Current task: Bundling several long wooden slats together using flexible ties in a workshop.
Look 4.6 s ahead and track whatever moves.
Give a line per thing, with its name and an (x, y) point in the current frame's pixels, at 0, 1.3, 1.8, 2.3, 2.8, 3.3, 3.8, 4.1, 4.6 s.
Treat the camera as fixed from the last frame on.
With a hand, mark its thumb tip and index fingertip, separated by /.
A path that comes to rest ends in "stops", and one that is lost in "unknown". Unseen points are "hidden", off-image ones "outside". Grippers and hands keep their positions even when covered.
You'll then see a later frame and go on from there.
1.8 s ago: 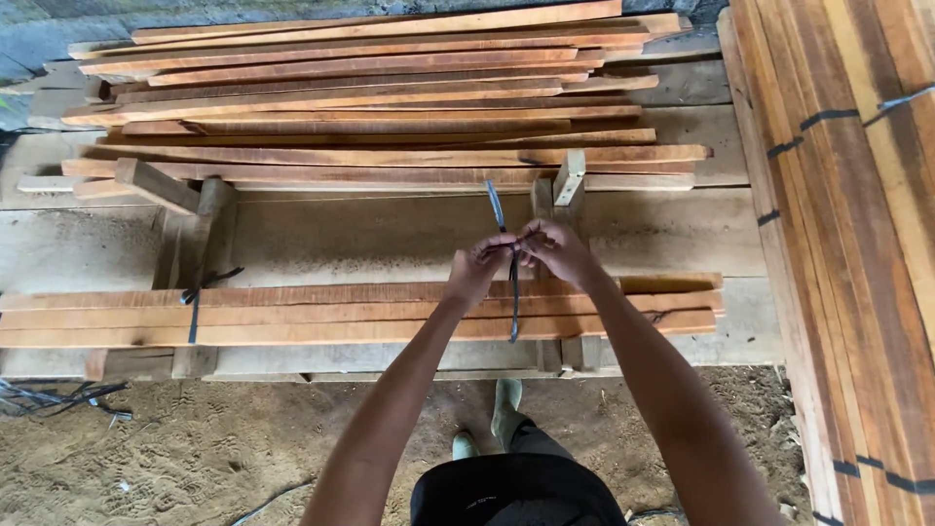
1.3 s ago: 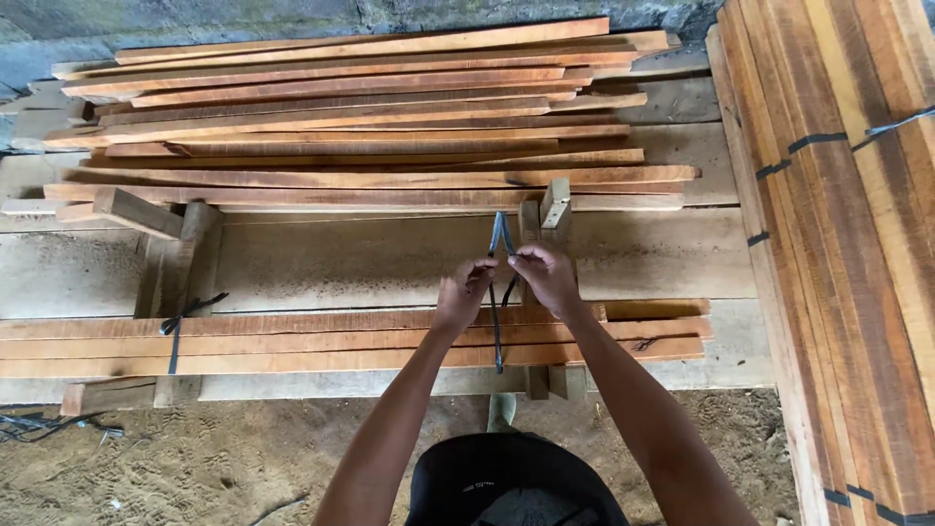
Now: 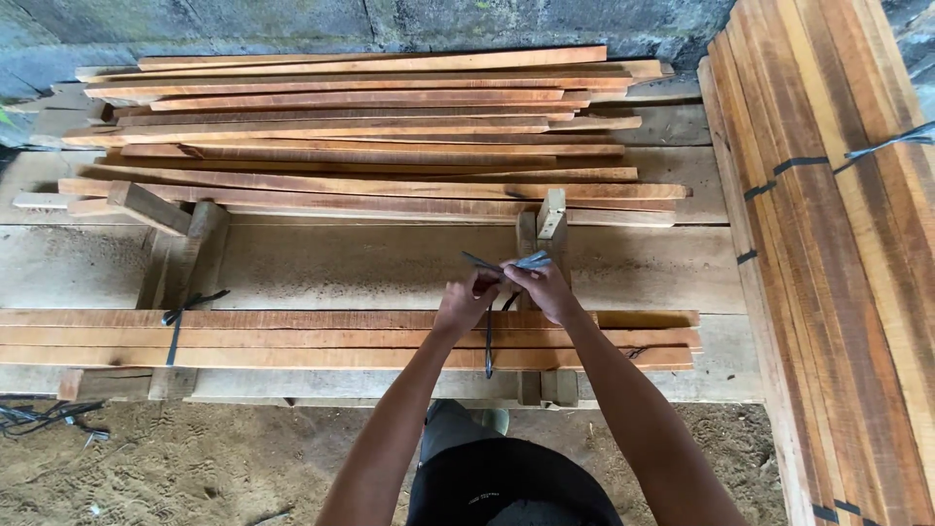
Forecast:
left hand: (502, 282)/(497, 277) (491, 284)/(496, 294) (492, 283)/(490, 299) (492, 274)/(487, 295) (490, 276)/(486, 278) (499, 281)/(491, 298) (493, 281)/(491, 296) (491, 280)/(488, 290) (493, 280)/(489, 285)

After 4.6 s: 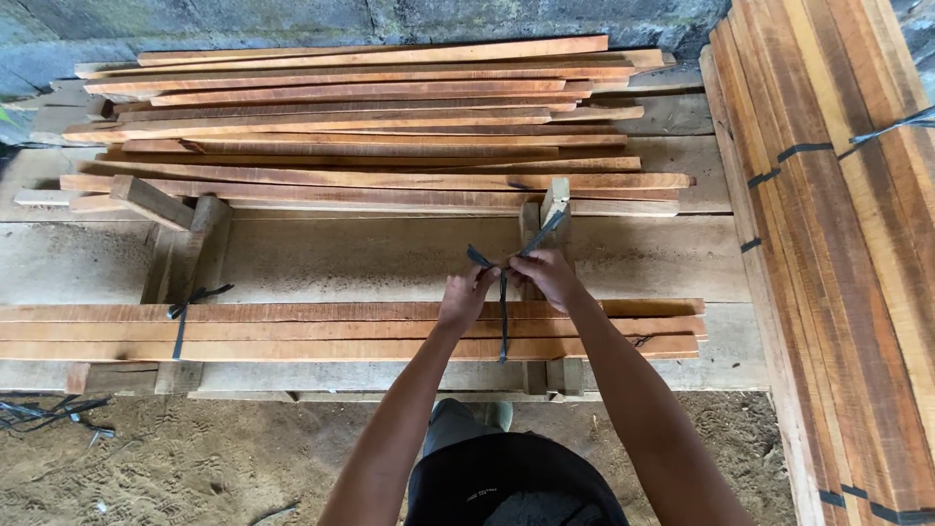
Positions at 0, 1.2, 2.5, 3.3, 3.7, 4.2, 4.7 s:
black plastic tie strap: (503, 289) (507, 300) (506, 300) (502, 292) (497, 297) (497, 296) (481, 293)
left hand: (497, 269)/(493, 274) (502, 293)/(494, 302) (500, 291)/(499, 296) (492, 282)/(504, 301) (486, 293)/(496, 313) (488, 290)/(497, 311) (473, 289)/(481, 308)
right hand: (510, 261)/(508, 266) (517, 258)/(522, 264) (508, 262)/(504, 270) (503, 229)/(508, 245) (488, 234)/(489, 254) (466, 251)/(475, 268) (473, 247)/(476, 263)

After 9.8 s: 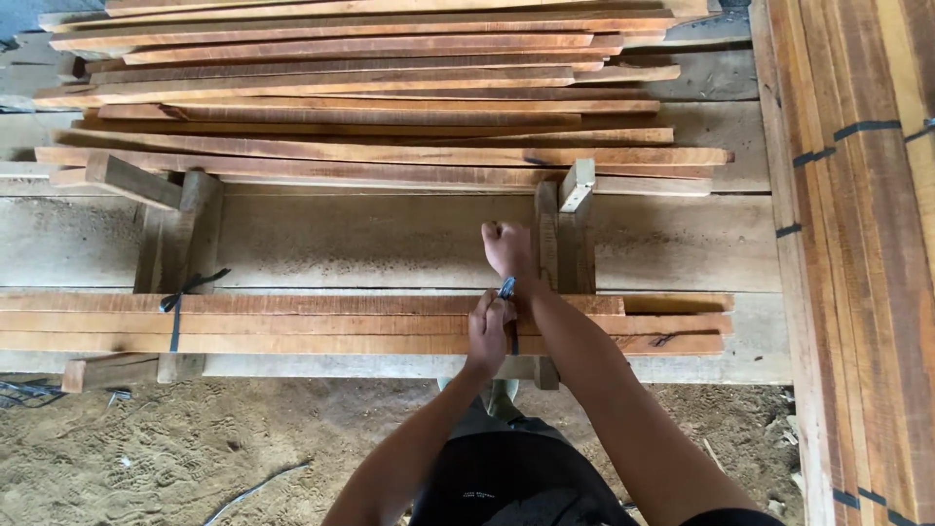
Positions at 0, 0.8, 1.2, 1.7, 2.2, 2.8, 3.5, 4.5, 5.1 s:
black plastic tie strap: (508, 298) (512, 287) (515, 287) (518, 298) (519, 301) (515, 298) (528, 289) (518, 290) (519, 299)
left hand: (496, 298)/(507, 317) (502, 283)/(515, 304) (498, 281)/(513, 306) (506, 263)/(510, 283) (508, 276)/(509, 281) (507, 301)/(509, 307) (525, 292)/(525, 287) (521, 288)/(516, 290) (517, 303)/(499, 296)
right hand: (487, 228)/(494, 250) (479, 239)/(488, 255) (519, 216)/(517, 239) (536, 298)/(541, 302) (529, 322)/(534, 324) (531, 318)/(537, 324) (553, 276)/(538, 278) (521, 304)/(517, 288) (524, 306)/(518, 297)

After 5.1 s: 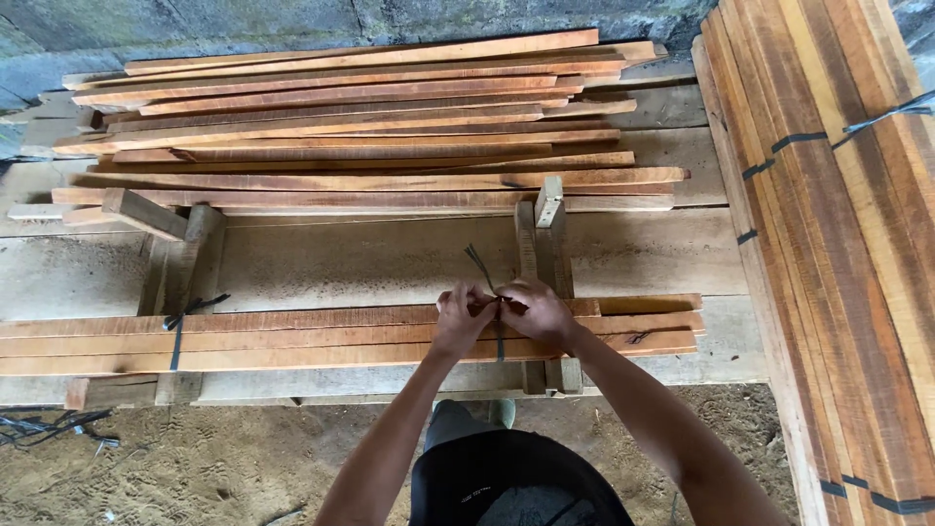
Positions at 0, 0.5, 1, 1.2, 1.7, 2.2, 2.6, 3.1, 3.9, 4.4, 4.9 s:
black plastic tie strap: (498, 300) (493, 310) (493, 320) (497, 318) (503, 325) (503, 310) (494, 318) (490, 299) (466, 298) (375, 335) (310, 376)
left hand: (498, 305)/(481, 300) (493, 306)/(472, 308) (493, 308)/(492, 305) (502, 314)/(494, 305) (495, 310)/(491, 307) (496, 321)/(492, 323) (494, 310)/(492, 313) (494, 310)/(493, 317) (485, 309)/(486, 318) (453, 293)/(442, 308) (396, 306)/(382, 310)
right hand: (502, 304)/(497, 295) (499, 304)/(496, 299) (502, 300)/(508, 308) (497, 299)/(498, 307) (498, 300)/(499, 304) (501, 294)/(505, 288) (504, 289)/(505, 287) (479, 273)/(495, 276) (487, 272)/(500, 279) (457, 288)/(478, 302) (445, 299)/(471, 294)

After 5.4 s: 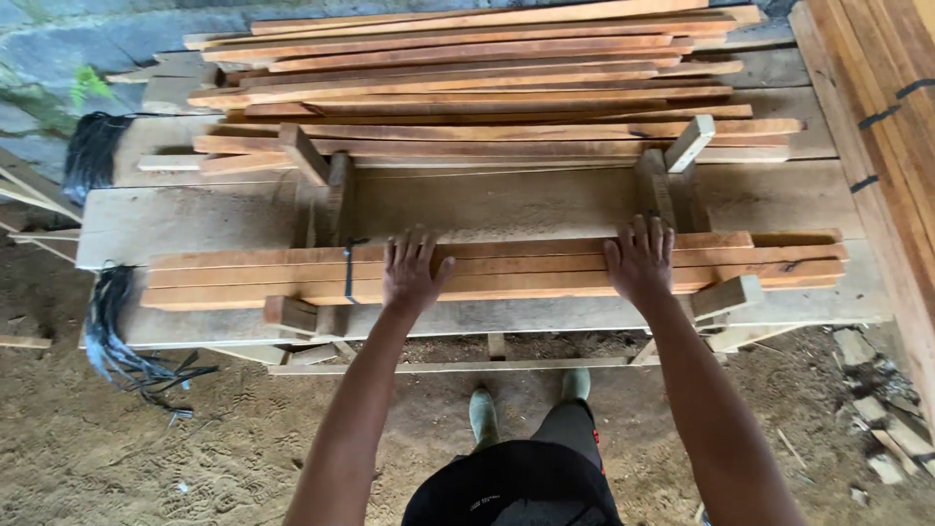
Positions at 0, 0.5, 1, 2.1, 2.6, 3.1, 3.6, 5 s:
bundle of wooden slats: (494, 270) (496, 277) (493, 272) (485, 264) (488, 230) stops
black plastic tie strap: (696, 220) (653, 254) stops
left hand: (453, 257)/(434, 232) (434, 263)/(414, 234) (475, 267)/(465, 237) (410, 255)/(402, 238) (398, 208)/(389, 208) (458, 216)/(449, 209) (422, 260)/(419, 212) (530, 254)/(534, 207)
right hand: (602, 246)/(622, 231) (518, 267)/(532, 240) (500, 269)/(505, 236) (596, 248)/(597, 227) (601, 200)/(611, 200) (531, 222)/(543, 213) (563, 254)/(565, 205) (562, 251)/(559, 205)

